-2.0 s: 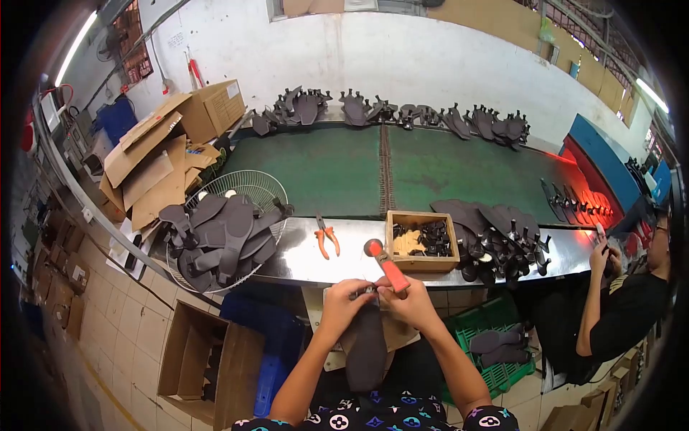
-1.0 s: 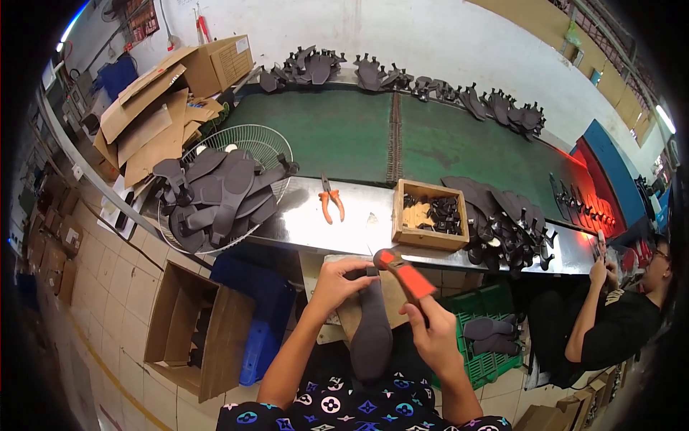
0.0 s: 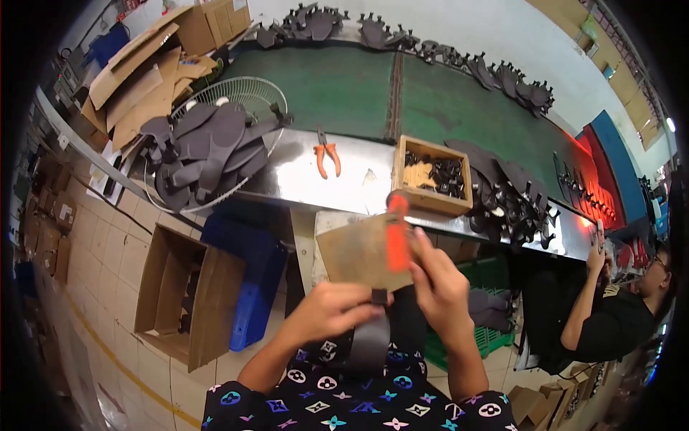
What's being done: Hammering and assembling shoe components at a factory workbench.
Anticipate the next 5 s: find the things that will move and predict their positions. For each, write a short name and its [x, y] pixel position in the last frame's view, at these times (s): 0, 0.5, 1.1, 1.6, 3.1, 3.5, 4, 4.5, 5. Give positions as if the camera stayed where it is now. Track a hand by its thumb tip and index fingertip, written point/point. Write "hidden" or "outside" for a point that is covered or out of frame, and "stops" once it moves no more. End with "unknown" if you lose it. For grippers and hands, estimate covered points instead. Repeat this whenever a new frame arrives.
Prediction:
red-headed hammer with wooden handle: [407, 250] [376, 274] [376, 274] [376, 274] [493, 252] [480, 259] [399, 219] [390, 225] [463, 300]
black heeled shoe sole: [369, 339] [347, 413] [224, 161] [225, 149] stops
black heeled shoe sole: hidden hidden hidden [488, 202] [368, 285] [368, 285] [366, 292] stops
small black heel tip: [379, 296] [398, 382] hidden hidden hidden hidden hidden hidden hidden
small black heel tip: hidden hidden hidden hidden [420, 236] [413, 258] [374, 228] [362, 234] [375, 233]
left hand: [380, 310]/[381, 301] [384, 395]/[384, 392] [148, 162]/[119, 152] [430, 219]/[465, 158] [409, 230]/[417, 231] [386, 244]/[374, 225] [375, 241]/[373, 225] [371, 242]/[373, 223] [372, 250]/[368, 202]
right hand: [410, 267]/[419, 230] [400, 389]/[386, 368] [527, 212]/[541, 202] [481, 243]/[480, 219] [453, 263]/[453, 238] [413, 268]/[419, 253] [384, 234]/[384, 222] [392, 246]/[393, 225] [424, 307]/[426, 273]

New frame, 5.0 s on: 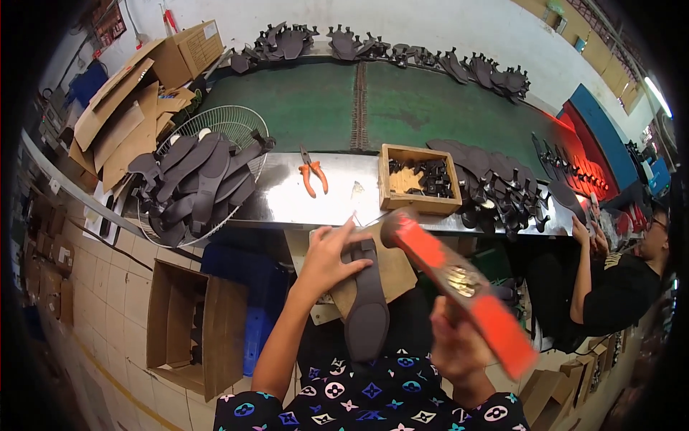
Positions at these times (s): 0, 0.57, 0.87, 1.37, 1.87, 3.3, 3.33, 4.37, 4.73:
red-headed hammer with wooden handle: [459, 296] [455, 260] [365, 275] [368, 287] [368, 287] [414, 298] [421, 301] [468, 254] [402, 217]
black heeled shoe sole: [367, 302] [367, 311] [383, 394] outside [376, 344] [206, 159] stops
black heeled shoe sole: hidden hidden hidden hidden hidden [349, 289] [351, 291] [379, 280] [351, 293]
small black heel tip: [365, 246] [363, 265] [386, 344] [414, 396] hidden hidden hidden hidden hidden
small black heel tip: hidden hidden hidden hidden hidden hidden hidden [419, 253] [366, 231]
left hand: [364, 262]/[354, 217] [360, 274]/[366, 256] [384, 370]/[395, 362] [397, 413]/[401, 411] [371, 351]/[374, 319] [344, 257]/[325, 238] [346, 255]/[321, 232] [414, 265]/[413, 257] [367, 241]/[357, 223]
right hand: [422, 309]/[418, 277] [445, 284]/[447, 272] [402, 294]/[381, 273] [418, 395]/[399, 385] [419, 294]/[418, 270] [427, 310]/[435, 313] [431, 318]/[438, 322] [427, 265]/[430, 250] [385, 240]/[385, 225]

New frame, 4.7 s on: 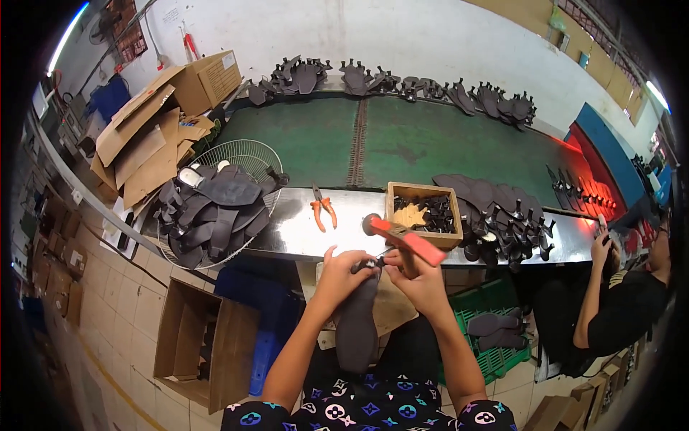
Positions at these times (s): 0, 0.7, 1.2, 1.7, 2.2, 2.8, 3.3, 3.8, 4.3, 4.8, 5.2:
red-headed hammer with wooden handle: [407, 250] [373, 283] [398, 288] [390, 292] [386, 298] [366, 293] [374, 313] stops
black heeled shoe sole: [356, 320] [371, 333] [371, 332] [373, 330] [371, 329] [365, 402] outside [245, 290] [225, 192] stops
black heeled shoe sole: hidden hidden hidden hidden hidden hidden hidden hidden hidden [469, 307] [424, 298]
small black heel tip: [372, 263] [365, 275] [359, 284] [355, 283] [363, 281] [376, 357] [397, 417] hidden hidden hidden hidden
left hand: [373, 272]/[365, 255] [369, 290]/[365, 277] [371, 289]/[369, 277] [370, 291]/[371, 273] [367, 301]/[342, 247] [375, 372]/[379, 369] [381, 428]/[392, 427] [183, 253]/[182, 238] [324, 235]/[308, 200] [376, 285]/[375, 264] [382, 278]/[388, 265]
right hand: [389, 272]/[390, 258] [378, 294]/[375, 280] [399, 317]/[404, 287] [393, 323]/[396, 291] [398, 329]/[400, 297] [391, 317]/[380, 293] [398, 419]/[387, 405] [477, 260]/[486, 249] [496, 195]/[497, 195] [395, 317]/[404, 293] [414, 289]/[407, 296]

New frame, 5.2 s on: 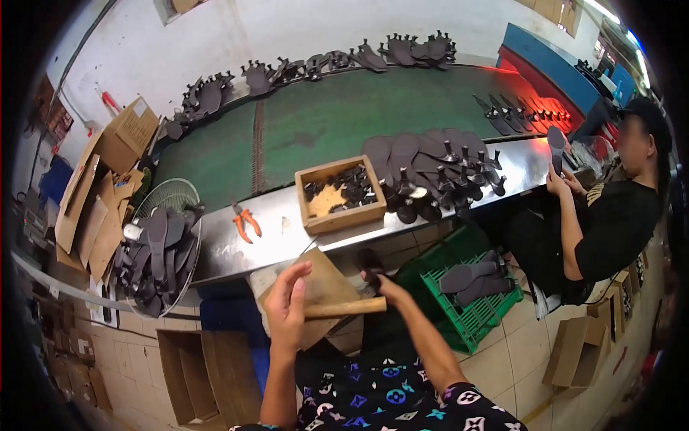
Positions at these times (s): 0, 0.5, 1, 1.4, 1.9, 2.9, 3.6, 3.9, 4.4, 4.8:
red-headed hammer with wooden handle: [325, 310] [325, 310] [325, 310] [325, 310] [430, 297] [437, 256] [399, 239] [394, 269] [318, 252] [297, 244]
black heeled shoe sole: [371, 278] [360, 285] [408, 330] [412, 418] [289, 333] [290, 328] [290, 328] [290, 328] [291, 324] [306, 328]
small black heel tip: hidden hidden hidden hidden hidden [307, 200] [329, 265] [329, 294] [299, 282] [287, 268]
left hand: [297, 282]/[301, 266] [324, 305]/[323, 289] [363, 357]/[368, 342] [395, 393]/[403, 380] [284, 311]/[258, 291] [304, 201]/[304, 202] [307, 271]/[316, 263] [315, 310]/[310, 289] [291, 289]/[263, 265] [289, 278]/[280, 269]
right hand: [364, 269]/[363, 277] [370, 268]/[367, 281] [437, 271]/[419, 290] [307, 316]/[315, 293] [407, 326]/[413, 329] [402, 261]/[398, 249] [349, 264]/[344, 248] [333, 309]/[332, 284] [302, 288]/[300, 270] [292, 269]/[291, 262]

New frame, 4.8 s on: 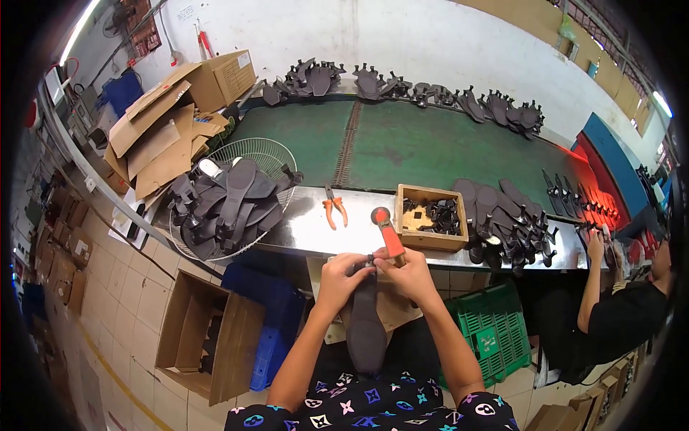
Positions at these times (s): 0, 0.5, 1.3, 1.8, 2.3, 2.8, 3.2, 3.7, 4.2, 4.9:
red-headed hammer with wooden handle: [392, 242] [365, 280] [418, 309] [446, 285] [391, 313] stops
black heeled shoe sole: [365, 321] [373, 330] [374, 324] [372, 326] [370, 399] [369, 419] outside outside [399, 419] [521, 335]
small black heel tip: [369, 261] [370, 266] [371, 276] [370, 290] [394, 359] [395, 379] [408, 407] [413, 405] hidden hidden
left hand: [370, 270]/[364, 259] [365, 284]/[366, 265] [372, 293]/[352, 250] [369, 307]/[373, 287] [386, 373]/[402, 373] [390, 396]/[405, 398] [395, 416]/[409, 411] [399, 421]/[406, 416] [410, 401]/[415, 386] [393, 313]/[394, 294]
right hand: [378, 263]/[378, 256] [382, 287]/[374, 273] [398, 315]/[405, 281] [427, 303]/[433, 273] [398, 359]/[382, 343] [408, 374]/[384, 379] [414, 411]/[398, 393] [419, 411]/[402, 388] [420, 388]/[402, 380] [535, 268]/[540, 262]

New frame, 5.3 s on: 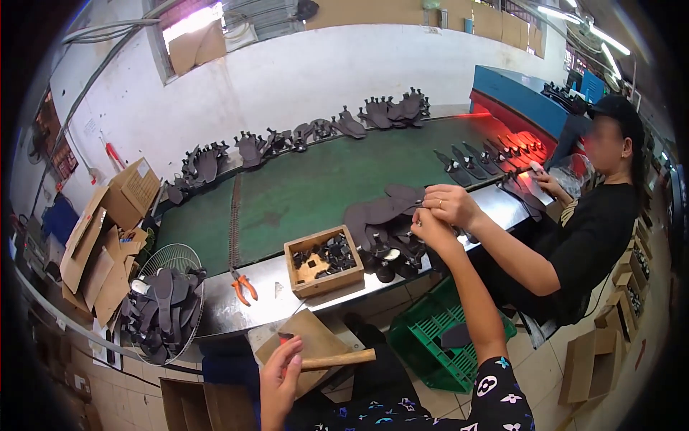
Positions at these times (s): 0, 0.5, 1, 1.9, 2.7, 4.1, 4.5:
red-headed hammer with wooden handle: [320, 362] [320, 362] [320, 362] [461, 347] [397, 355] [369, 331] [381, 350]
black heeled shoe sole: hidden [412, 218] [272, 249] [293, 356] stops
small black heel tip: hidden hidden hidden [306, 256] [327, 380] [336, 387] [315, 386]
left hand: [301, 358]/[301, 343] [311, 356]/[314, 343] [328, 302]/[252, 264] [310, 282]/[308, 269] [320, 390]/[325, 391] [331, 396]/[329, 380] [315, 390]/[311, 381]
right hand: [421, 222]/[423, 217] [422, 201]/[424, 193] [265, 242]/[272, 227] [433, 356]/[430, 354] [334, 387]/[323, 371] [331, 361]/[338, 370] [328, 386]/[325, 376]

